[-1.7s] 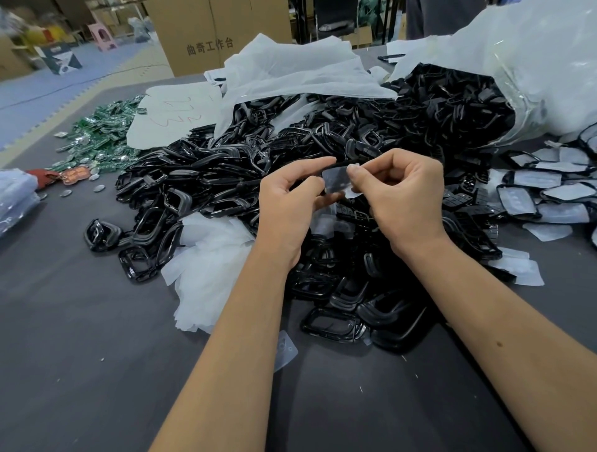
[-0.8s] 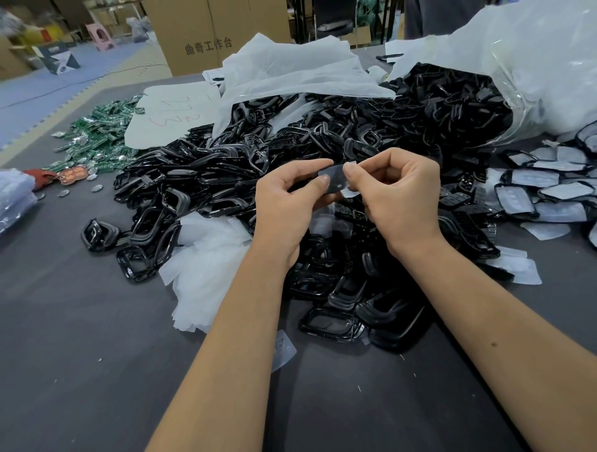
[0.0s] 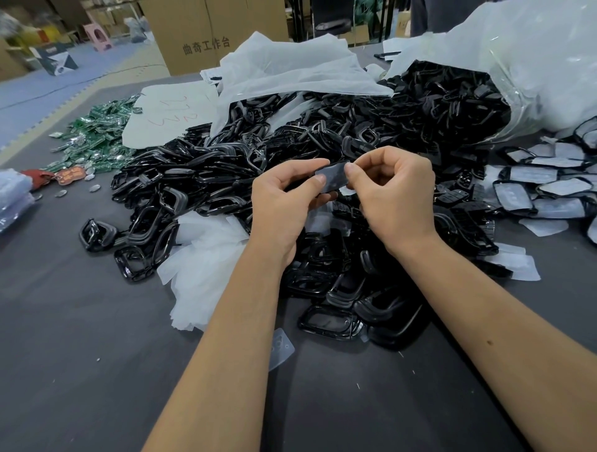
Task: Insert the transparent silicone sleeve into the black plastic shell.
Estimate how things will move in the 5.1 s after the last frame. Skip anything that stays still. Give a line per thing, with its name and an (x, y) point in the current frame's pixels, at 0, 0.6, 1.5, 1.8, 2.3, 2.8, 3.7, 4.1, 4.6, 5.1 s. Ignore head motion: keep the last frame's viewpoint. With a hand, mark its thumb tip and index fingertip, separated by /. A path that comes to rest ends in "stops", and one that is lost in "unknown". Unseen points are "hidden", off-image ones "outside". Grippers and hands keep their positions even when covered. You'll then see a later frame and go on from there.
black plastic shell: (332, 178) (333, 176) (332, 178) (323, 171) (313, 168) (327, 163) (327, 168) (329, 174) (340, 179) (333, 186)
transparent silicone sleeve: (332, 177) (332, 176) (332, 178) (321, 169) hidden hidden hidden hidden hidden hidden
left hand: (322, 181)/(328, 168) (319, 179)/(327, 166) (321, 180)/(326, 168) (305, 172)/(313, 164) (291, 155)/(315, 166) (312, 167)/(323, 162) (310, 173)/(316, 157) (312, 179)/(319, 159) (325, 181)/(333, 168) (323, 175)/(329, 177)
right hand: (350, 163)/(352, 172) (340, 169)/(341, 176) (345, 166)/(346, 169) (326, 177)/(324, 161) (337, 169)/(326, 162) (343, 169)/(333, 166) (347, 174)/(340, 152) (346, 181)/(340, 163) (352, 183)/(347, 158) (344, 190)/(338, 179)

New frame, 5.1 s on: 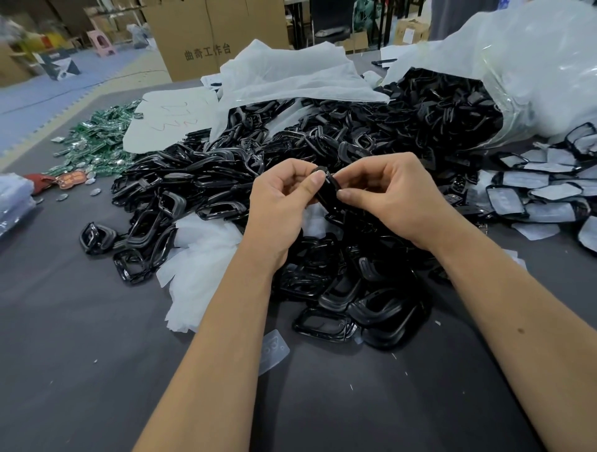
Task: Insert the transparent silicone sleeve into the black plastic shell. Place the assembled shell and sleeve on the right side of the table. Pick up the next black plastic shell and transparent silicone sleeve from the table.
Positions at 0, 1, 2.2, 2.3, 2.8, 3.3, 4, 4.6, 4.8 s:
black plastic shell: (328, 190) (525, 183) hidden hidden hidden hidden hidden hidden hidden
black plastic shell: hidden hidden hidden hidden (275, 202) (302, 180) (307, 181) (312, 181) (310, 177)
left hand: (318, 179)/(324, 181) (504, 185)/(516, 185) (289, 196)/(294, 192) (289, 211)/(291, 198) (263, 192)/(275, 187) (296, 168)/(301, 166) (290, 171)/(296, 175) (293, 183)/(295, 180) (290, 187)/(293, 178)
right hand: (339, 194)/(333, 183) (548, 189)/(518, 181) (327, 195)/(316, 195) (323, 200)/(316, 197) (294, 245)/(293, 231) (373, 167)/(365, 166) (356, 156)/(365, 160) (367, 202)/(377, 189) (379, 203)/(380, 187)

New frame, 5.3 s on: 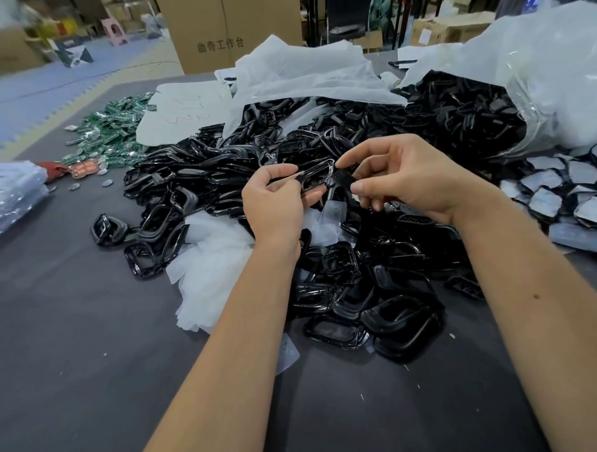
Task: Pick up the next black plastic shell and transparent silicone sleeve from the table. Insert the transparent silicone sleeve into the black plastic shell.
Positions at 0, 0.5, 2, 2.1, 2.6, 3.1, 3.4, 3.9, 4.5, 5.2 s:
black plastic shell: (312, 175) (315, 175) (320, 182) (321, 182) (340, 170) (322, 168) (316, 172) (316, 174) (304, 172) (304, 175)
small black plastic insert: (343, 181) (349, 167) (325, 182) (324, 182) (342, 170) (326, 168) (321, 171) (318, 174) (309, 171) (309, 173)
transparent silicone sleeve: (363, 194) (363, 194) (363, 194) (363, 194) (363, 194) (363, 194) (360, 192) (345, 176) (360, 172) (340, 172)
left hand: (291, 192)/(294, 175) (302, 193)/(302, 175) (316, 187)/(318, 173) (316, 185)/(318, 171) (337, 173)/(335, 163) (322, 172)/(315, 165) (316, 176)/(308, 170) (317, 180)/(308, 173) (301, 177)/(295, 172) (301, 177)/(294, 172)
right hand: (355, 191)/(342, 171) (354, 183)/(333, 162) (323, 177)/(346, 175) (324, 178)/(346, 171) (354, 172)/(359, 167) (374, 174)/(369, 175) (361, 198)/(370, 191) (356, 181)/(354, 172) (372, 173)/(372, 168) (353, 163)/(361, 165)

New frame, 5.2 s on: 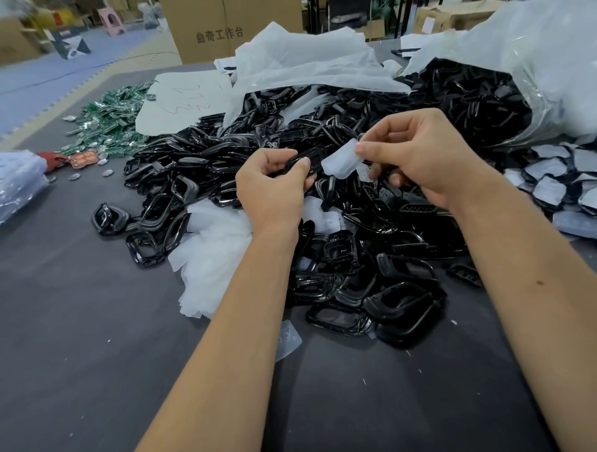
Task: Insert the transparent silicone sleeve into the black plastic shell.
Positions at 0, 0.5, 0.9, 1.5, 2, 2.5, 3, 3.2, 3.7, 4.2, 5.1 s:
black plastic shell: (306, 163) (308, 159) (349, 174) (342, 177) (328, 166) (322, 160) stops
small black plastic insert: (311, 161) (313, 157) (354, 174) (348, 177) (334, 165) hidden hidden hidden hidden hidden hidden
transparent silicone sleeve: (342, 158) (353, 164) (356, 154) (372, 137) (385, 137) (344, 149) (333, 155) (328, 152) (325, 160) stops
transparent silicone sleeve: (344, 168) (352, 173) (349, 176) (344, 181) (340, 185) stops
left hand: (303, 166)/(296, 160) (307, 164)/(299, 158) (346, 177)/(339, 168) (343, 180)/(337, 169) (326, 169)/(321, 160) (316, 166)/(313, 155) (308, 181)/(318, 154) (306, 179)/(317, 152) (306, 176)/(317, 150) (310, 169)/(317, 150) (317, 163)/(322, 150)
right hand: (356, 151)/(363, 152) (360, 152)/(373, 157) (358, 150)/(362, 156) (376, 137)/(379, 130) (377, 133)/(397, 135) (346, 151)/(350, 143) (340, 156)/(353, 155) (335, 152)/(348, 153) (331, 162)/(343, 165) (332, 159)/(343, 164) (324, 149)/(344, 156)

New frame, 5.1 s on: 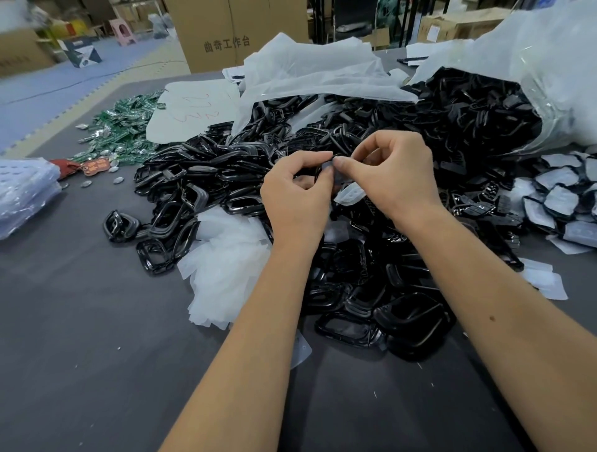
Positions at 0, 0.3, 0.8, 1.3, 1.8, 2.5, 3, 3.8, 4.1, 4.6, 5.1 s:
transparent silicone sleeve: (332, 170) (338, 172) (338, 171) (333, 172) (332, 177) (338, 178) (339, 180) (336, 170) stops
left hand: (326, 172)/(331, 160) (328, 175)/(333, 162) (324, 176)/(326, 162) (327, 173)/(325, 161) (328, 180)/(328, 165) (333, 177)/(332, 164) (338, 179)/(334, 170) (325, 174)/(324, 163) (322, 176)/(327, 162) (327, 173)/(325, 170) (326, 177)/(328, 165)
right hand: (333, 158)/(353, 166) (340, 159)/(350, 164) (347, 156)/(347, 155) (342, 164)/(340, 161) (343, 176)/(348, 175) (348, 170)/(347, 172) (351, 175)/(349, 177) (357, 144)/(349, 165) (350, 163)/(349, 167) (342, 176)/(342, 167) (350, 170)/(343, 169)

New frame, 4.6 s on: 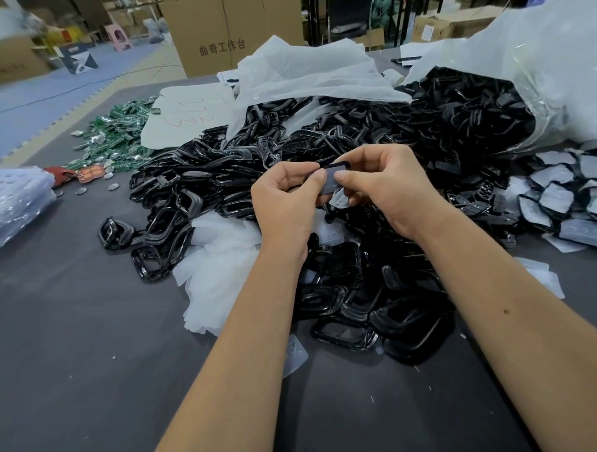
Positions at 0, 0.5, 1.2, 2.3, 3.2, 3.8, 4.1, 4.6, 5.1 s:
left hand: (322, 175)/(319, 173) (320, 180)/(323, 168) (315, 174)/(312, 168) (317, 181)/(318, 169) (319, 177)/(317, 165) (318, 177)/(314, 163) (314, 176)/(310, 162) (320, 174)/(319, 169) (317, 175)/(320, 165)
right hand: (337, 178)/(336, 170) (345, 172)/(337, 171) (337, 161)/(340, 162) (333, 170)/(326, 166) (335, 165)/(322, 167) (347, 147)/(327, 169) (337, 156)/(331, 171) (341, 159)/(334, 184) (333, 165)/(327, 176)

